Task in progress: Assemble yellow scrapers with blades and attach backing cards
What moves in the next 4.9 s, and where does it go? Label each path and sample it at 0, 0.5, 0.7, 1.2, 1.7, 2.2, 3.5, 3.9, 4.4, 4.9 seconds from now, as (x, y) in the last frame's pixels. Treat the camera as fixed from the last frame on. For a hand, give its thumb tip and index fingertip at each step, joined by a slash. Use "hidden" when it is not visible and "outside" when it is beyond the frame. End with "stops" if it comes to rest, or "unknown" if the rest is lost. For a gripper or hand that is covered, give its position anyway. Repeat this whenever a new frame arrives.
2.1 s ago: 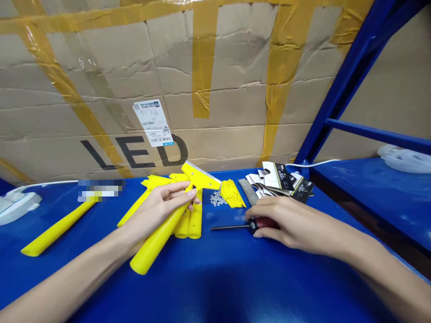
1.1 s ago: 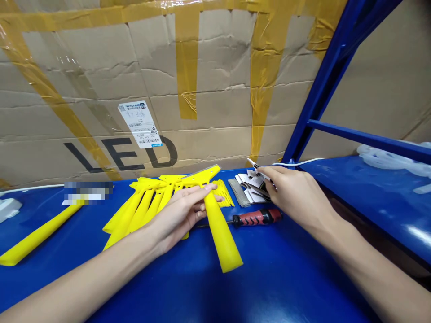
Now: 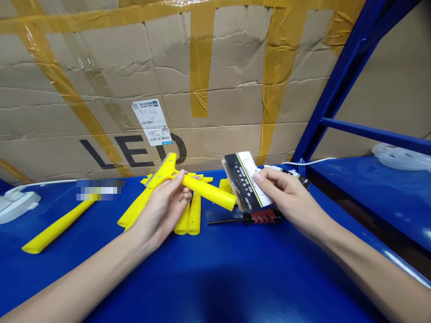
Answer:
yellow scraper with blade: (197, 186) (195, 181) (195, 179) (197, 177) (209, 184) (227, 200) (110, 195) (98, 210) (106, 216) (100, 216)
black and white backing card: (246, 181) (234, 196) (235, 196) (241, 189) (233, 200) (231, 206) (148, 151) (116, 179) (122, 189) (116, 189)
yellow scraper with backing card: (67, 220) (67, 220) (67, 220) (67, 220) (67, 220) (67, 220) (67, 220) (63, 218) (55, 220) (59, 216)
left hand: (187, 174)/(188, 171) (190, 176)/(187, 169) (187, 175)/(188, 169) (190, 173)/(190, 166) (187, 170)/(200, 168) (202, 183)/(192, 168) (89, 173)/(103, 183) (74, 199)/(77, 199) (72, 210)/(91, 195) (77, 202)/(91, 192)
right hand: (251, 175)/(257, 191) (237, 204)/(250, 203) (238, 201)/(247, 183) (237, 201)/(238, 173) (235, 204)/(230, 185) (236, 216)/(229, 182) (148, 147)/(149, 141) (113, 173)/(117, 174) (119, 188)/(124, 182) (118, 183)/(118, 179)

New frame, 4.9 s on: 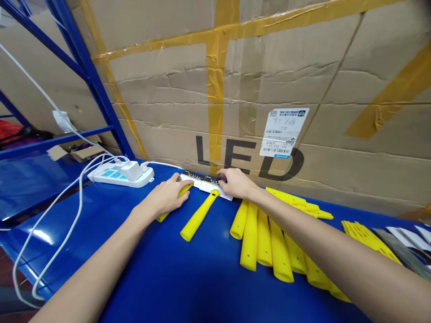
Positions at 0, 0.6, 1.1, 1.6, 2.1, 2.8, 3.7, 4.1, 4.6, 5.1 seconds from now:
yellow scraper handle: hidden hidden (268, 241) (262, 234) (279, 236) (384, 271) (419, 287) (421, 288) outside outside
metal scraper blade: hidden hidden hidden hidden hidden hidden hidden (417, 251) (425, 255) outside
left hand: (189, 189)/(194, 181) (305, 223)/(300, 220) (317, 209)/(302, 211) (268, 211)/(264, 190) (280, 205)/(277, 187) (394, 243)/(374, 200) outside/(397, 242) outside/(408, 251) outside/(407, 242) outside/(380, 236)
right hand: (219, 182)/(216, 177) (347, 186)/(335, 189) (402, 238)/(388, 232) (369, 232)/(364, 233) (363, 233)/(357, 231) (380, 223)/(348, 211) outside outside/(428, 260) outside/(428, 252) outside

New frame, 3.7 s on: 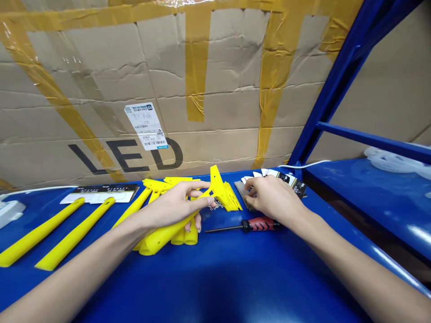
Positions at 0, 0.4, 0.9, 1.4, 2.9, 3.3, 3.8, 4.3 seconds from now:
yellow scraper handle: (185, 218) (184, 218) (188, 221) (175, 237) (180, 228) (178, 224) stops
metal scraper blade: hidden (240, 190) (241, 191) (236, 178) (221, 191) (215, 189) stops
left hand: (218, 198)/(218, 190) (218, 200)/(219, 194) (220, 204)/(219, 189) (208, 208)/(206, 191) (208, 202)/(207, 186) (205, 200)/(202, 185) (206, 202)/(208, 188) (205, 202)/(205, 184)
right hand: (249, 195)/(247, 192) (248, 195)/(246, 193) (252, 191)/(245, 189) (233, 191)/(243, 192) (259, 185)/(257, 175) (238, 199)/(235, 197) (242, 198)/(232, 190) (240, 197)/(240, 200)

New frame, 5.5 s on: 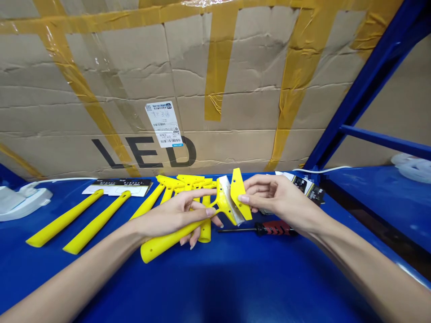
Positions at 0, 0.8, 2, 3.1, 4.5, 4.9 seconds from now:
yellow scraper handle: (189, 227) (197, 216) (180, 205) (187, 212) stops
metal scraper blade: (232, 199) (240, 204) (214, 200) (225, 214) (222, 206) (222, 209)
yellow plastic clamp plate: (240, 194) (234, 204) (208, 200) (218, 209) stops
left hand: (218, 209)/(221, 191) (211, 229)/(225, 192) (188, 210)/(204, 200) (196, 219)/(213, 210) (195, 217)/(212, 206) (195, 220)/(211, 210)
right hand: (236, 206)/(241, 196) (228, 218)/(233, 199) (232, 209)/(228, 211) (227, 204)/(219, 206) (240, 212)/(235, 217) (234, 209)/(231, 211)

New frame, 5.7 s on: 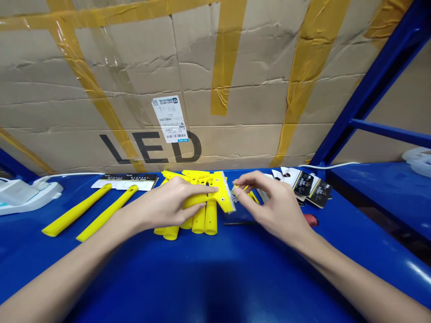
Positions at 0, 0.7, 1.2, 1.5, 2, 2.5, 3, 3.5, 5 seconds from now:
yellow scraper handle: (194, 200) (202, 200) (188, 191) (172, 195) (173, 196) (176, 198) (183, 204) (184, 205) (178, 202)
metal scraper blade: (228, 191) (240, 195) (221, 175) (211, 164) (214, 167) (216, 169) (224, 172) (227, 175) (218, 173)
yellow plastic clamp plate: (223, 192) (233, 195) (218, 170) hidden hidden hidden hidden hidden hidden
small silver screw: hidden hidden hidden hidden hidden (235, 198) (228, 190) (227, 193) (219, 185)
left hand: (204, 204)/(216, 191) (197, 207)/(236, 206) (204, 191)/(215, 173) (193, 183)/(200, 170) (194, 186)/(203, 171) (199, 189)/(204, 173) (207, 196)/(213, 179) (207, 198)/(212, 180) (203, 191)/(206, 176)
right hand: (237, 190)/(236, 187) (232, 203)/(235, 192) (240, 190)/(237, 192) (242, 202)/(238, 205) (241, 201)/(238, 205) (240, 207)/(235, 204) (230, 190)/(232, 188) (227, 193)/(232, 174) (242, 204)/(233, 202)

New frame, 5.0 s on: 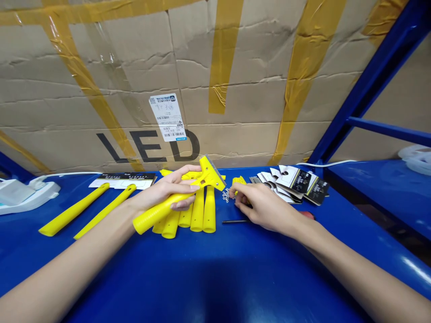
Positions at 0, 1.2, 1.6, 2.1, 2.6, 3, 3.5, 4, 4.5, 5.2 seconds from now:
red and black screwdriver: (267, 220) (267, 220) (267, 220) (267, 220) (267, 220) (267, 220) (270, 220) (266, 195) (264, 200) (259, 196)
yellow scraper handle: (176, 200) (189, 217) (190, 216) (191, 219) (192, 220) (193, 221) (176, 217) (175, 217) (174, 217) (177, 222)
metal scraper blade: (215, 171) (238, 190) (239, 190) (240, 192) (243, 192) (241, 189) (213, 176) (211, 175) (210, 175) (206, 174)
small silver screw: (217, 183) (236, 208) (238, 208) (239, 210) (241, 211) (240, 205) (217, 189) (215, 188) (214, 188) (209, 186)
left hand: (201, 189)/(204, 174) (218, 212)/(221, 194) (219, 211)/(223, 192) (220, 213)/(224, 194) (223, 214)/(227, 194) (223, 211)/(224, 192) (201, 197)/(201, 179) (197, 197)/(198, 182) (198, 197)/(199, 184) (206, 197)/(197, 181)
right hand: (240, 202)/(231, 200) (228, 190)/(229, 179) (228, 192)/(229, 182) (230, 197)/(230, 189) (230, 197)/(236, 191) (230, 190)/(231, 180) (269, 233)/(258, 216) (270, 196)/(256, 188) (264, 202)/(254, 196) (266, 205)/(262, 188)

